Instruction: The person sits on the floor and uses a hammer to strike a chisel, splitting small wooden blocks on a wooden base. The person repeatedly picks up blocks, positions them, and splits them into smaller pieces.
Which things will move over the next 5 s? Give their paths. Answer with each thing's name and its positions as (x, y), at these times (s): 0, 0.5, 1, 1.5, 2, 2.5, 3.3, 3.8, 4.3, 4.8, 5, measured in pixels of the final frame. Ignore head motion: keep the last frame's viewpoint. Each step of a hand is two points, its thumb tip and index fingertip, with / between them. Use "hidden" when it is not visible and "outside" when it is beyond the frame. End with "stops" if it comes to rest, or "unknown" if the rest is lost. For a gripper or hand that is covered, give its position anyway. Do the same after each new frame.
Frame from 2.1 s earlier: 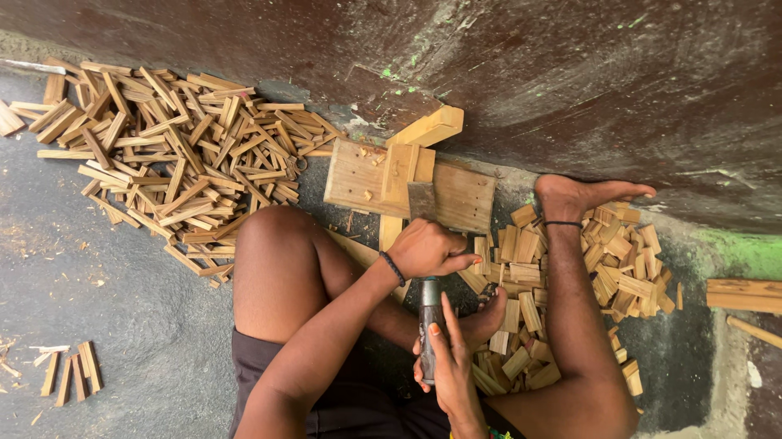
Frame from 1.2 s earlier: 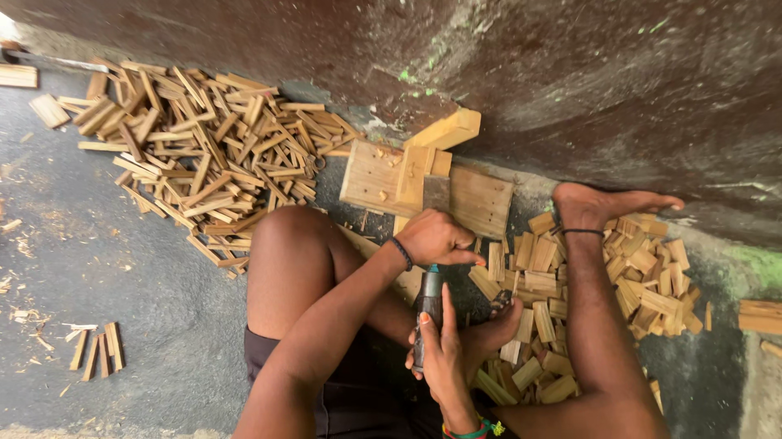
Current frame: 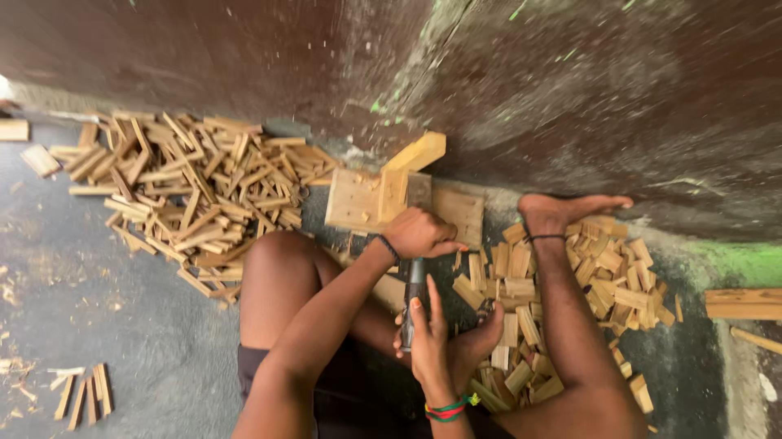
wide teal chisel with dark handle: (417, 260) (411, 258) (414, 248) (430, 245) (458, 281) (445, 284) (447, 289) (446, 289) (422, 287) (418, 284) (415, 283)
left hand: (462, 249)/(440, 239) (455, 240)/(434, 238) (460, 225)/(437, 227) (439, 228)/(434, 220) (413, 208)/(409, 183) (414, 203)/(401, 185) (408, 201)/(397, 183) (420, 209)/(402, 164) (464, 276)/(446, 268) (459, 267)/(430, 263) (456, 267)/(429, 262)
right hand: (416, 299)/(428, 274) (412, 299)/(422, 277) (417, 286)/(423, 265) (439, 285)/(441, 261) (454, 316)/(466, 298) (439, 321)/(455, 301) (444, 326)/(460, 306) (441, 333)/(459, 307) (430, 334)/(436, 309) (422, 331)/(430, 305) (415, 329)/(427, 304)

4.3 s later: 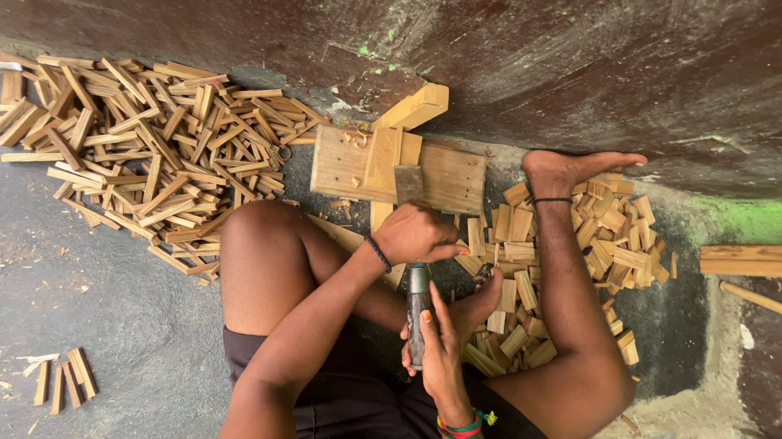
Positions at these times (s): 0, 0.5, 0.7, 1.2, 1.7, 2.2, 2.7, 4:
wide teal chisel with dark handle: (418, 265) (413, 261) (410, 260) (406, 222) (411, 224) (429, 267) (423, 266) (413, 257)
left hand: (463, 254)/(444, 244) (459, 244)/(426, 239) (455, 243)/(424, 238) (452, 205)/(422, 195) (462, 214)/(439, 200) (473, 258)/(452, 247) (466, 250)/(447, 245) (455, 242)/(431, 235)
right hand: (427, 313)/(432, 285) (418, 310)/(426, 281) (410, 309)/(422, 280) (400, 261)/(414, 233) (411, 267)/(421, 239) (433, 312)/(442, 283) (429, 314)/(438, 283) (410, 305)/(422, 275)

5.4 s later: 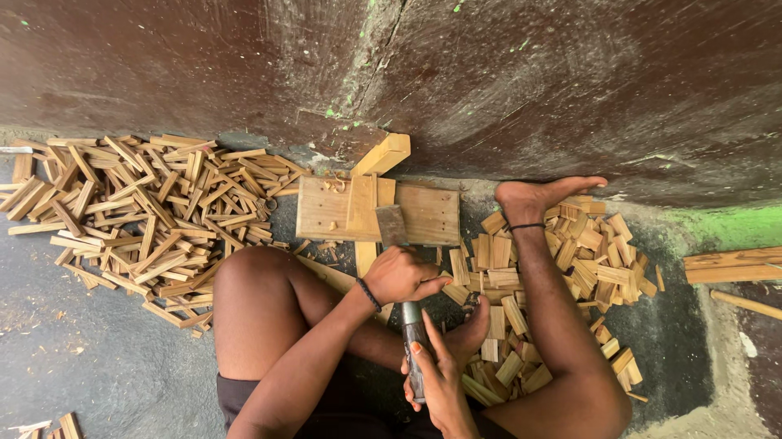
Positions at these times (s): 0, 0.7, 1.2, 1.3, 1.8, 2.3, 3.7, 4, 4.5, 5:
wide teal chisel with dark handle: (409, 302) (396, 297) (391, 295) (391, 296) (392, 269) (401, 266) (396, 272) (388, 252) (390, 252) (437, 276)
left hand: (446, 284)/(426, 282) (434, 277)/(409, 275) (429, 282)/(403, 276) (429, 284)/(402, 277) (434, 257)/(408, 250) (442, 253)/(423, 248) (435, 252)/(404, 251) (429, 240)/(404, 234) (388, 233)/(377, 225) (384, 222)/(367, 190)
right hand: (414, 348)/(425, 313) (397, 341)/(410, 309) (387, 342)/(404, 311) (386, 343)/(403, 312) (388, 311)/(404, 281) (403, 311)/(415, 281) (392, 316)/(406, 286) (377, 292)/(395, 263) (385, 296)/(398, 272) (417, 318)/(435, 298)

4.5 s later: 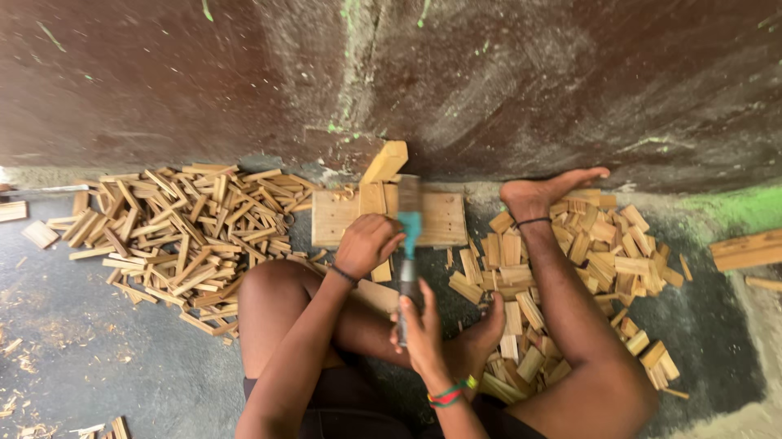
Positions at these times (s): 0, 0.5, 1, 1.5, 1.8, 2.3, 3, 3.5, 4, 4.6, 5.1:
wide teal chisel with dark handle: (408, 259) (455, 282) (447, 282) (445, 283) (426, 282) (427, 281) (434, 288) (425, 300) (421, 299) (408, 287) (402, 259)
left hand: (403, 237)/(394, 231) (401, 230)/(384, 201) (397, 226)/(385, 200) (393, 221)/(382, 205) (393, 216)/(382, 190) (388, 216)/(387, 198) (415, 229)/(391, 187) (462, 284)/(445, 277) (454, 274)/(433, 276) (443, 262)/(420, 263) (441, 238)/(421, 238)
right hand: (404, 300)/(417, 278) (437, 323)/(455, 305) (429, 322)/(451, 303) (424, 323)/(449, 303) (414, 327)/(438, 299) (415, 325)/(437, 299) (428, 334)/(449, 306) (435, 352)/(445, 321) (436, 345)/(440, 318) (411, 331)/(426, 302) (402, 300)/(417, 276)

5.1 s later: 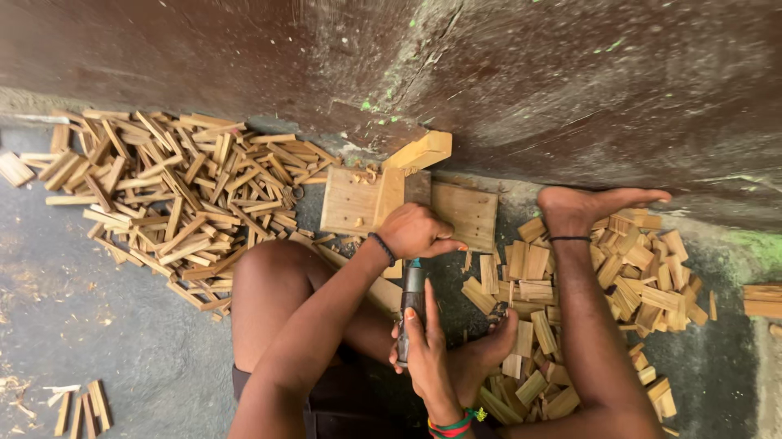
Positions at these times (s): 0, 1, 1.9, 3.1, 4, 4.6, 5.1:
wide teal chisel with dark handle: (414, 265) (443, 313) (438, 312) (426, 306) (421, 293) (421, 268) (431, 275)
left hand: (462, 249)/(438, 243) (486, 297)/(464, 291) (478, 294)/(461, 287) (468, 278)/(440, 275) (463, 271)/(438, 264) (466, 243)/(445, 237) (475, 255)/(455, 247)
right hand: (410, 312)/(428, 281) (450, 370)/(463, 330) (445, 367)/(457, 328) (428, 361)/(441, 322) (419, 348)/(436, 311) (416, 315)/(437, 282) (434, 325)/(446, 292)

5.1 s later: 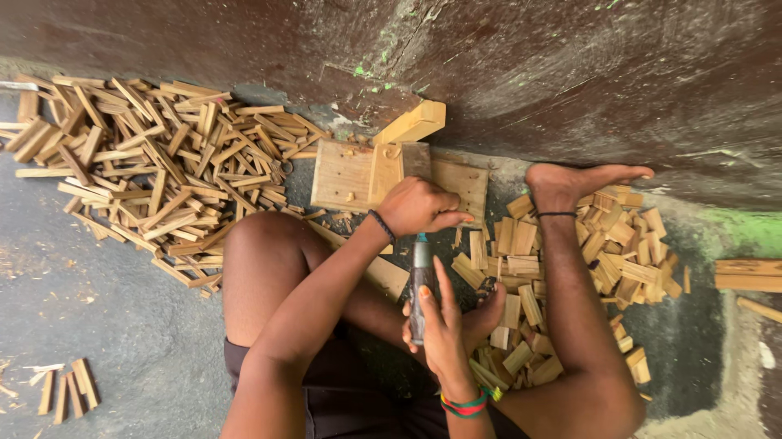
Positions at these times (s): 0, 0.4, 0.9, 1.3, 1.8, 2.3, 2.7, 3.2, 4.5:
wide teal chisel with dark handle: (422, 241) (436, 269) (428, 273) (427, 271) (423, 267) (417, 247) (409, 238) (446, 242) (441, 269)
left hand: (467, 221)/(446, 213) (482, 250)/(467, 241) (472, 249)/(451, 245) (466, 240)/(446, 241) (464, 234)/(437, 234) (462, 220)/(435, 218) (455, 206)/(429, 206) (434, 207)/(422, 196) (405, 191)/(394, 160)
right hand: (424, 290)/(435, 259) (439, 320)/(451, 287) (431, 324)/(443, 290) (431, 323)/(442, 288) (423, 317)/(436, 281) (417, 299)/(431, 266) (399, 283)/(419, 252) (440, 295)/(452, 265) (431, 314)/(450, 291)

